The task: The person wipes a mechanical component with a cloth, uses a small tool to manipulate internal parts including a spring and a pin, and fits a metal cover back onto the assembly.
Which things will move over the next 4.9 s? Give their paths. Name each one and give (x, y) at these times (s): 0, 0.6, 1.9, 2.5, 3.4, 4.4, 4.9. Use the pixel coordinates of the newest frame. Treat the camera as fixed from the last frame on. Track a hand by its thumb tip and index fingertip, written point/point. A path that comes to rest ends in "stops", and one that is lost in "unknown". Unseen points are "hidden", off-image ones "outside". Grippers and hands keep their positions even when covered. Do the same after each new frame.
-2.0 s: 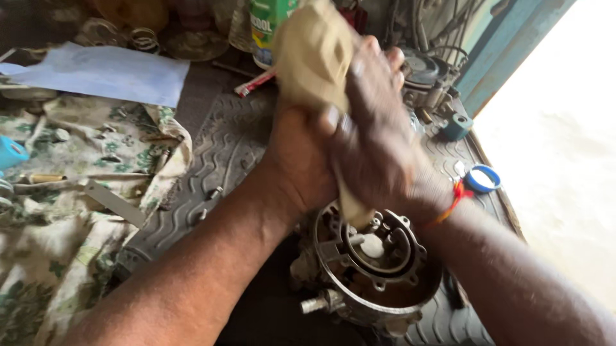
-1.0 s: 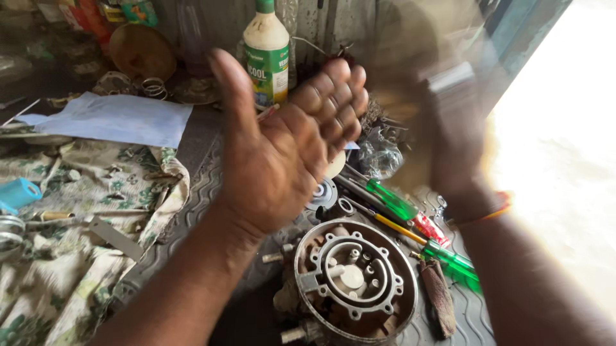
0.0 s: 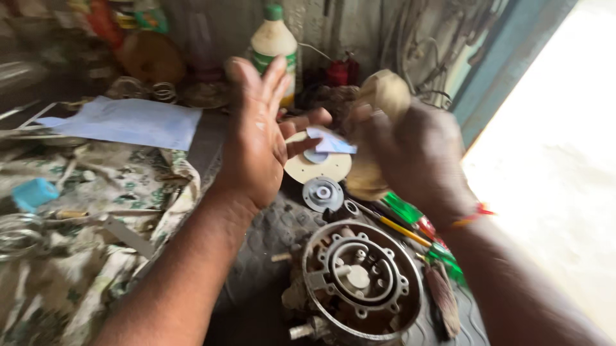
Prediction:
tan cloth rag: (378, 120) (433, 99) (356, 152) stops
left hand: (241, 77)/(291, 64) (298, 100)/(316, 99) (175, 112)/(172, 127) (187, 178)/(180, 169) (191, 137)/(212, 120) (137, 139)/(146, 125) (138, 142)/(144, 137)
right hand: (357, 129)/(355, 112) (437, 98)/(440, 88) (362, 215)/(359, 190) (367, 200)/(366, 185) (356, 216)/(363, 198) (350, 220)/(347, 203) (347, 215)/(345, 203)

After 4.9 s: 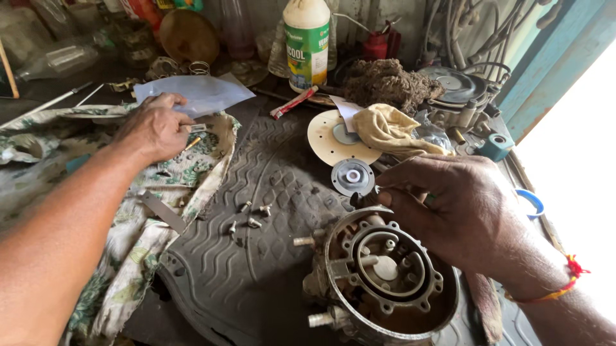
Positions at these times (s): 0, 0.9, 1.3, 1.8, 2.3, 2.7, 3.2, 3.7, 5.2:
small metal lever: (195, 128) (372, 196) (411, 208) (408, 203) (421, 191) (436, 225) outside outside hidden
left hand: (184, 129)/(190, 125) (350, 198)/(345, 193) (406, 201)/(422, 214) (406, 197)/(406, 214) (415, 193)/(430, 192) (442, 246)/(450, 230) outside outside outside
right hand: (384, 198)/(383, 185) (407, 189)/(387, 166) (438, 202)/(423, 190) (434, 205)/(421, 194) (446, 196)/(430, 193) (564, 176)/(541, 177) (560, 290)/(568, 279) (544, 293)/(554, 279) (146, 244)/(171, 215)

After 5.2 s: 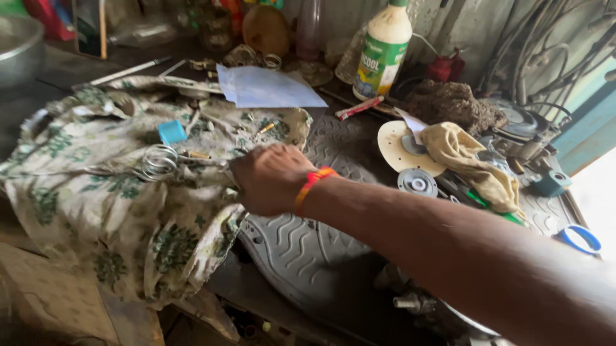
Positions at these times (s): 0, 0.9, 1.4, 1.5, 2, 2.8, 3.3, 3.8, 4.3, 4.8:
small metal lever: hidden (555, 341) outside outside outside outside outside outside outside outside
left hand: outside outside/(570, 335) outside/(598, 341) outside outside outside outside outside outside outside
right hand: (229, 201)/(249, 182) (561, 184)/(565, 134) outside outside outside outside outside outside outside outside

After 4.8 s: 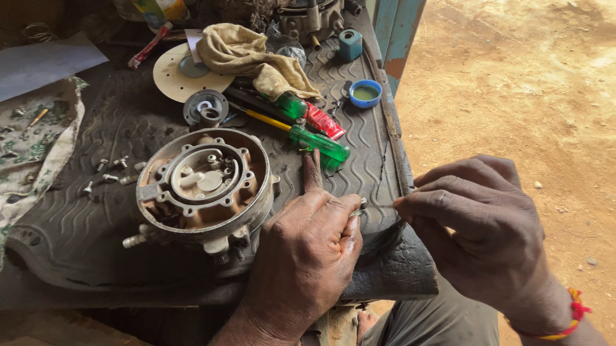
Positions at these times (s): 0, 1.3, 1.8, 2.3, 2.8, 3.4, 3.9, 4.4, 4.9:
small metal lever: (358, 207) (360, 211) (359, 207) (354, 205) (353, 197) (354, 196) (353, 194) (362, 192) (368, 175)
flat steel blade: hidden (380, 215) (378, 215) (376, 212) (379, 205) (381, 195) (372, 191) (382, 191) (394, 185)
left hand: (358, 223)/(359, 203) (361, 225)/(366, 198) (357, 223)/(363, 194) (352, 214)/(355, 193) (353, 198)/(350, 185) (350, 197)/(347, 186) (351, 194)/(347, 185) (357, 181)/(356, 171) (372, 183)/(368, 150)
right hand: (406, 217)/(401, 208) (401, 219)/(398, 211) (400, 216)/(396, 207) (400, 217)/(396, 209) (410, 201)/(411, 195) (410, 205)/(396, 195) (405, 209)/(388, 190) (406, 200)/(395, 185) (416, 196)/(414, 184)

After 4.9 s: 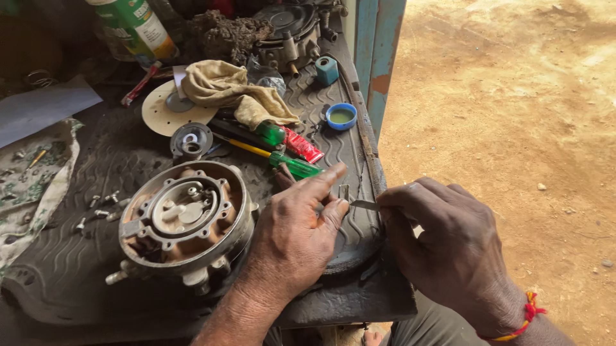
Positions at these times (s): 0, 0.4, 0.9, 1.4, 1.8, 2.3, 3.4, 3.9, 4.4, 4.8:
flat steel blade: (367, 205) (371, 201) (365, 204) (364, 206) (366, 217) (361, 220) (355, 218) (352, 221) (354, 220) (355, 206)
left hand: (347, 203)/(343, 171) (349, 206)/(351, 177) (347, 210)/(354, 185) (349, 208)/(353, 186) (349, 207)/(353, 185) (347, 207)/(351, 187) stops
right hand: (388, 214)/(385, 203) (388, 213)/(380, 197) (380, 215)/(371, 203) (378, 218)/(369, 207) (378, 222)/(368, 212) (376, 229)/(366, 216) (368, 231)/(364, 221) (367, 233)/(362, 223) (363, 227)/(360, 218) (365, 216)/(364, 213)

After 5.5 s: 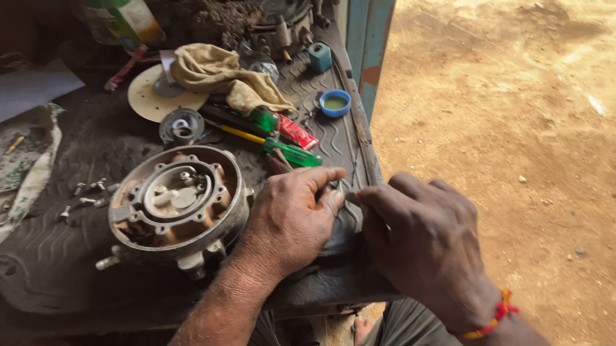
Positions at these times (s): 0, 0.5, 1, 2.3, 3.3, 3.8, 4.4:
small metal lever: (339, 186) (337, 187) (336, 185) (336, 193) (332, 194) (333, 192) (335, 209)
left hand: (339, 194)/(339, 174) (340, 192)/(339, 173) (337, 193)/(339, 173) (333, 198)/(334, 177) (331, 200)/(334, 175) (332, 198)/(333, 177) (333, 194)/(327, 187)
right hand: (365, 207)/(360, 199) (363, 207)/(363, 202) (365, 210)/(359, 202) (365, 212)/(356, 203) (363, 211)/(354, 200) (361, 207)/(354, 198) (363, 223)/(357, 202)

